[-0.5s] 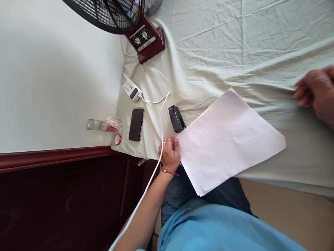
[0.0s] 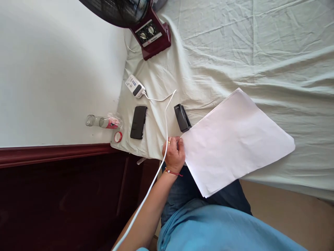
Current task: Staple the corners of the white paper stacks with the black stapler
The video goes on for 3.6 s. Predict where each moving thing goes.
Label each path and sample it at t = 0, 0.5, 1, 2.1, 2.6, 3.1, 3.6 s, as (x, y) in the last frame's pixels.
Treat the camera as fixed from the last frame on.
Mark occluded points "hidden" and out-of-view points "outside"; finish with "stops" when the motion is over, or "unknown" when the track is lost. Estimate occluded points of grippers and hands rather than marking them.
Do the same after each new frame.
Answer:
white paper stack: (233, 142) (234, 142) (234, 149) (246, 145) (248, 143) (246, 143) (249, 143)

